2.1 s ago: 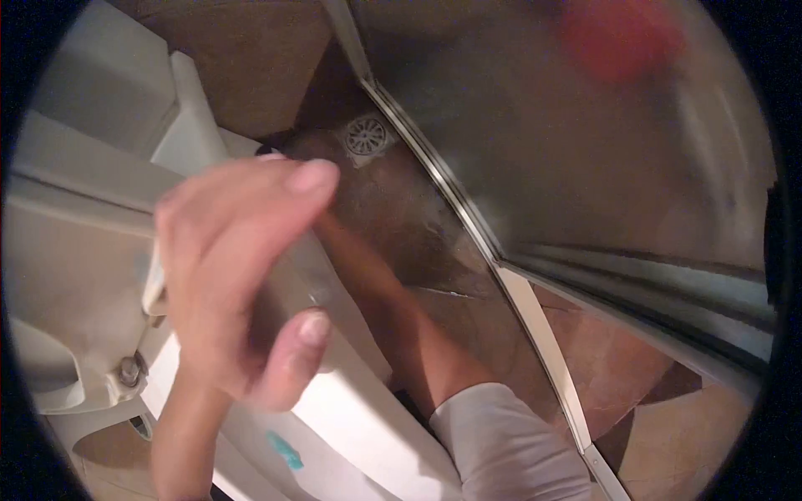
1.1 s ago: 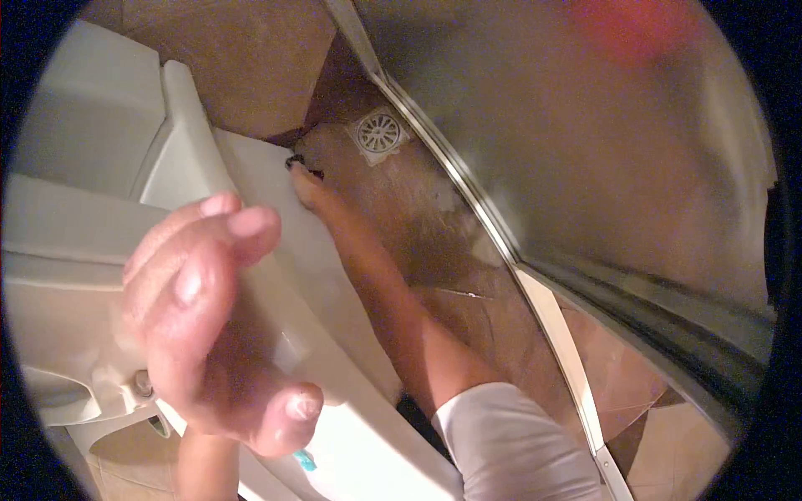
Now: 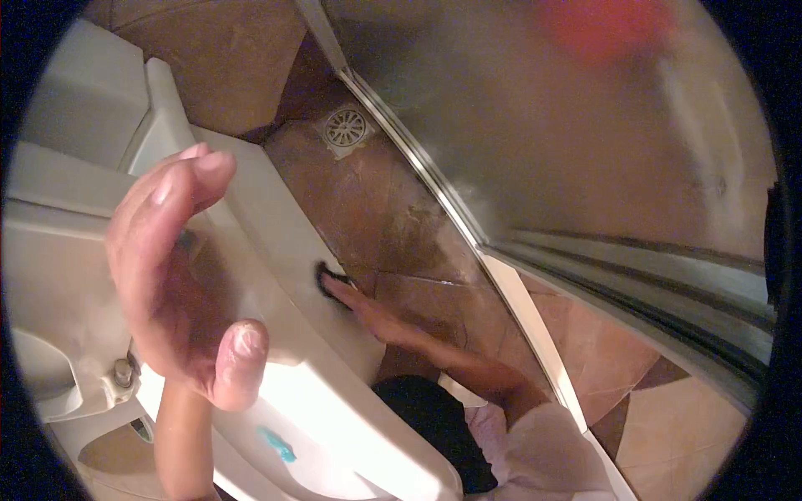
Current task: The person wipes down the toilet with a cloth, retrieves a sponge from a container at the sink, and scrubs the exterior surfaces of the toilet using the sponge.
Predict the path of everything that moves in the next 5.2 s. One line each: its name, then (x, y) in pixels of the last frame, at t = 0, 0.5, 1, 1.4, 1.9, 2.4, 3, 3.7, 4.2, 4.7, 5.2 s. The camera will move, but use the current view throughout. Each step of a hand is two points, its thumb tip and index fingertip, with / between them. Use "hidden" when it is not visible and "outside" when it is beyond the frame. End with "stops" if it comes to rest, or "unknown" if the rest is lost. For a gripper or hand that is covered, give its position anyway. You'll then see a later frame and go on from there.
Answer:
black scouring sponge: (331, 281) (329, 260) (342, 287) (337, 249) (331, 237) (324, 229) (298, 274) (290, 254) (273, 281) (268, 283) (327, 290)
left hand: (247, 339)/(147, 164) (250, 341)/(170, 169) (337, 395)/(338, 320) (288, 383)/(261, 286) (251, 396)/(203, 287) (238, 399)/(185, 304) (259, 408)/(183, 301) (249, 376)/(193, 275) (241, 377)/(190, 265) (229, 373)/(190, 263) (229, 364)/(190, 252)
right hand: (337, 293)/(323, 279) (326, 251)/(320, 255) (346, 281)/(327, 278) (334, 250)/(322, 239) (316, 242)/(314, 234) (311, 234)/(306, 224) (303, 292)/(271, 267) (291, 277)/(272, 250) (281, 314)/(251, 284) (271, 318)/(241, 296) (334, 307)/(325, 288)

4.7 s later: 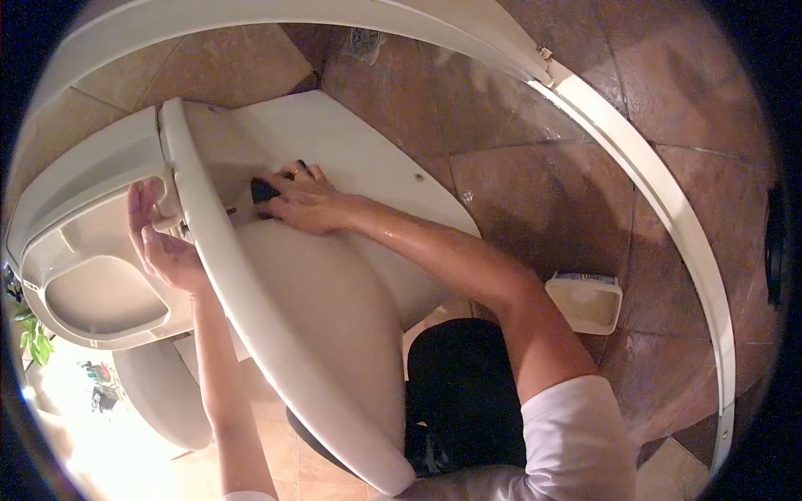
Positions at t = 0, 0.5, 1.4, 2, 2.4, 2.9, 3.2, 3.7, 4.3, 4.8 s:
black scouring sponge: (273, 188) (361, 182) (327, 196) (379, 142) (386, 148) (373, 135) (340, 154) (373, 142) (357, 141) (327, 159)
right hand: (276, 216)/(258, 205) (367, 197)/(364, 181) (338, 212)/(332, 203) (383, 149)/(388, 146) (394, 153)/(398, 154) (377, 138)/(380, 139) (354, 157)/(353, 158) (378, 149)/(379, 149) (363, 147)/(364, 151) (343, 159)/(344, 159)

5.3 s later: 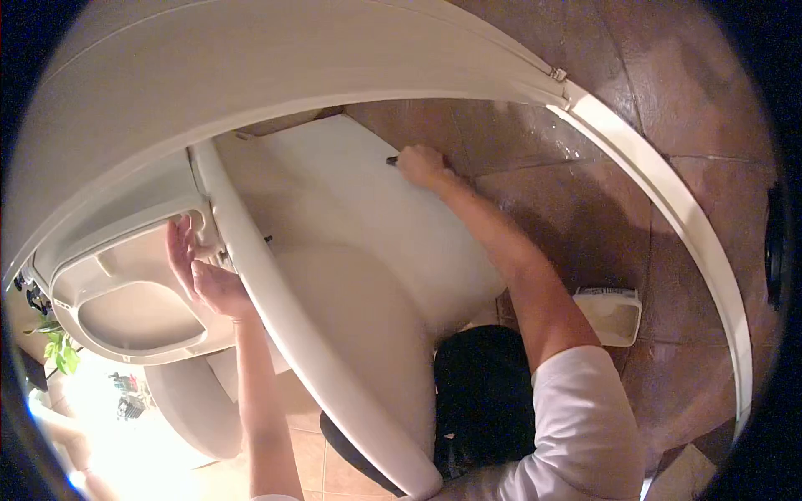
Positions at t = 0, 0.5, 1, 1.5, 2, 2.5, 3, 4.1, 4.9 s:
black scouring sponge: (395, 160) (394, 164) (406, 164) (415, 176) (391, 148) (393, 143) (399, 148) (431, 269) (367, 183)
right hand: (393, 162)/(397, 163) (405, 169)/(407, 168) (411, 165)/(414, 165) (425, 184)/(415, 179) (382, 163)/(390, 155) (378, 149)/(390, 157) (390, 170)/(402, 164) (456, 311)/(434, 282) (373, 192)/(364, 186)

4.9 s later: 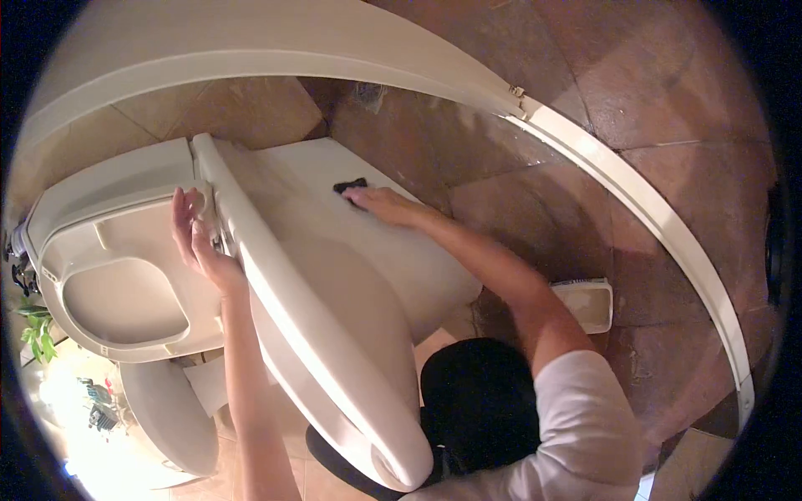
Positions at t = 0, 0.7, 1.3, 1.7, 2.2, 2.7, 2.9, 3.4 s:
black scouring sponge: (352, 190) (341, 199) (394, 181) (331, 200) (463, 233) (519, 177) (459, 116) (612, 244)
right hand: (357, 197)/(349, 194) (341, 220)/(335, 211) (390, 204)/(396, 195) (345, 226)/(338, 211) (478, 230)/(471, 218) (520, 204)/(517, 183) (465, 144)/(458, 127) (622, 264)/(623, 242)

